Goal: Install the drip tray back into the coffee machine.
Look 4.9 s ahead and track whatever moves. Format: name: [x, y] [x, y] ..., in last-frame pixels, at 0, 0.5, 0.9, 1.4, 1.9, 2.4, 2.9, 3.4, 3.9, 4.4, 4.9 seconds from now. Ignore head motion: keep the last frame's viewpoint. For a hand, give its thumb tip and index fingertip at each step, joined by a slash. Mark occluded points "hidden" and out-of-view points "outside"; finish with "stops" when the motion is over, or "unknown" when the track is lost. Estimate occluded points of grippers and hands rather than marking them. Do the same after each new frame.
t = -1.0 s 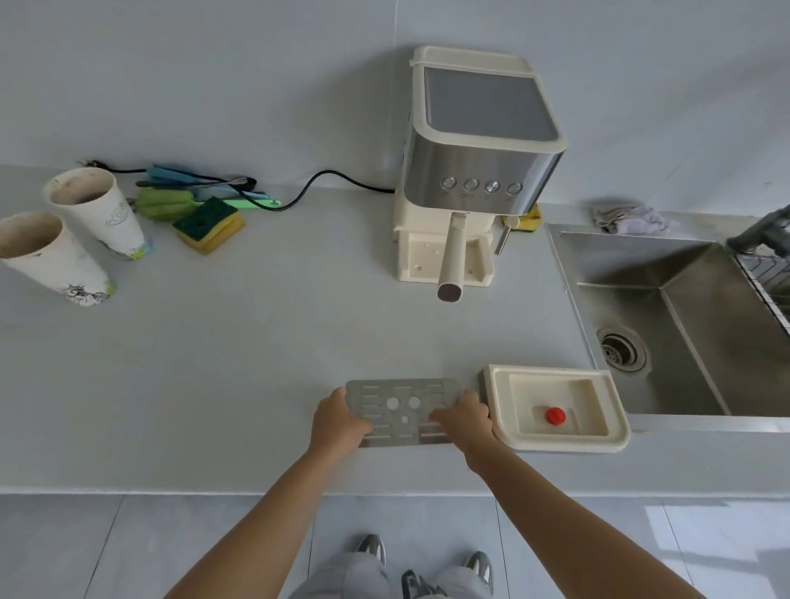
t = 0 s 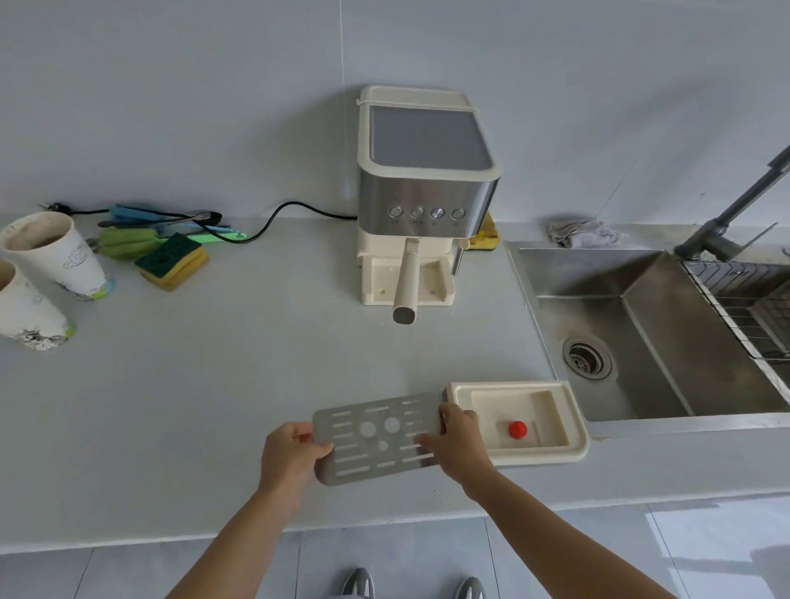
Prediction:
perforated metal drip grate: [378, 437] [493, 430] [521, 419] [516, 421] [513, 419] [518, 418] [512, 397] [430, 314] [415, 289] stops
cream drip tray with red float: [516, 422] [516, 422] [516, 422] [516, 422] [516, 422] [518, 423] [512, 402] [430, 320] [414, 294] stops
left hand: [327, 448]/[319, 433] [448, 430]/[437, 418] [481, 416]/[466, 404] [476, 416]/[451, 395] [470, 413]/[446, 394] [512, 471]/[471, 398] [492, 452]/[474, 374] [407, 356]/[384, 297] [397, 323]/[371, 275] [392, 314]/[364, 269] [384, 311]/[361, 279]
right hand: [420, 435]/[432, 415] [531, 431]/[544, 410] [558, 421]/[568, 398] [552, 420]/[563, 401] [547, 422]/[560, 396] [550, 469]/[560, 385] [543, 441]/[552, 357] [456, 353]/[461, 289] [433, 323]/[443, 270] [430, 316]/[437, 281] [430, 313]/[439, 281]

